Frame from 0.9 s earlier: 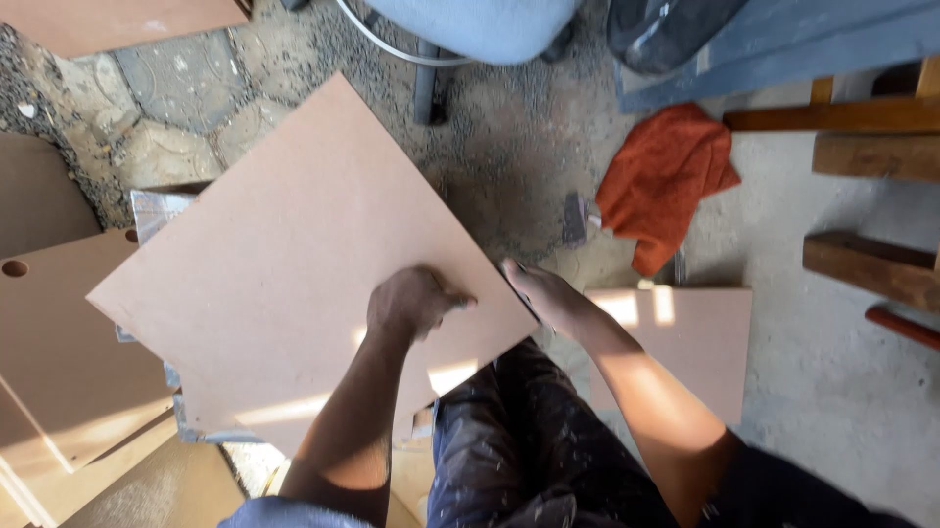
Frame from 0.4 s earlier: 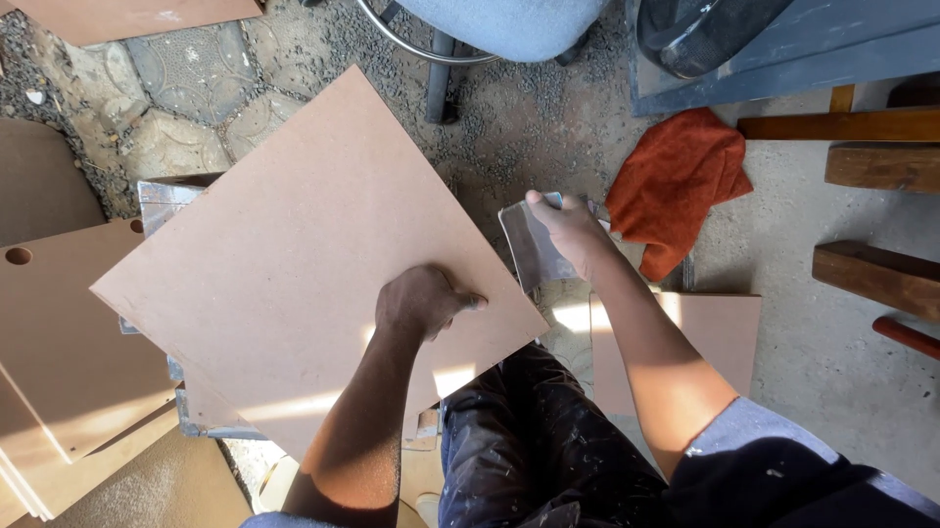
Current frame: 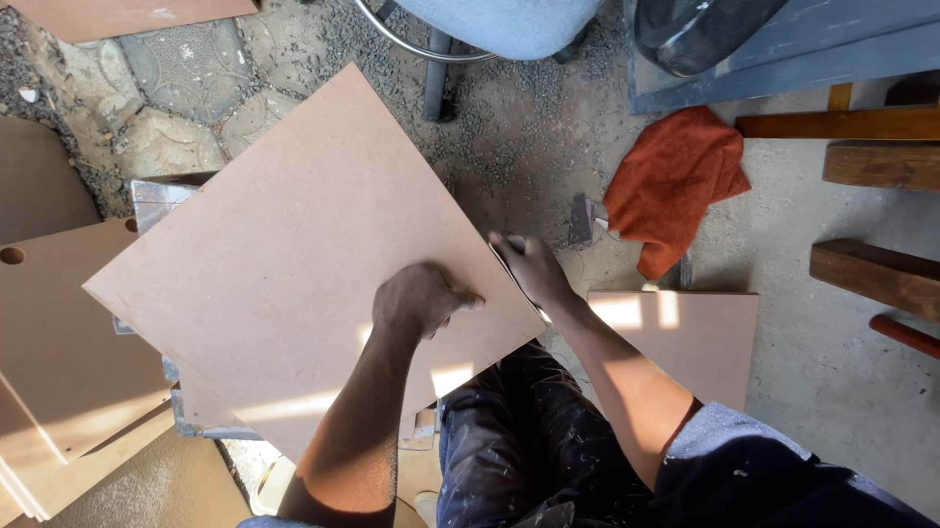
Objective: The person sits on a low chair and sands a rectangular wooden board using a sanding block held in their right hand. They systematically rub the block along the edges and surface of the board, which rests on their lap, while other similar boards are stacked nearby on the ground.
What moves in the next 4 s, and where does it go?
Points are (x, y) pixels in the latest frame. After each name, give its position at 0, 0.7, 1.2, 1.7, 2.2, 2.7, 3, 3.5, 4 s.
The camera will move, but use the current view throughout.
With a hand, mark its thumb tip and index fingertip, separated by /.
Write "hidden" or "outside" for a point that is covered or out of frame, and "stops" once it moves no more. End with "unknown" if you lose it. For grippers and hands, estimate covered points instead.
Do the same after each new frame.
grey sanding block: (515, 274) (531, 301) (522, 280) (488, 226) (474, 235) (450, 227) (489, 263) (520, 284) (544, 192)
right hand: (487, 236)/(498, 266) (505, 256)/(475, 285) (505, 247)/(511, 242) (471, 196)/(492, 184) (455, 180)/(455, 181) (426, 240)/(459, 180) (486, 258)/(491, 233) (486, 233)/(499, 245) (533, 191)/(541, 173)

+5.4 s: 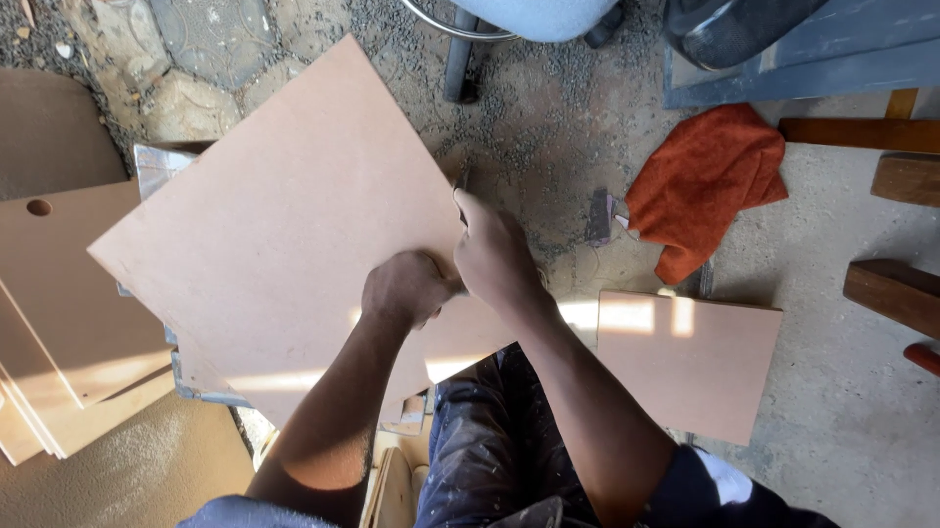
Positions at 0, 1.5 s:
grey sanding block: (464, 210) (558, 302)
right hand: (472, 232)/(453, 197) (544, 262)/(539, 275)

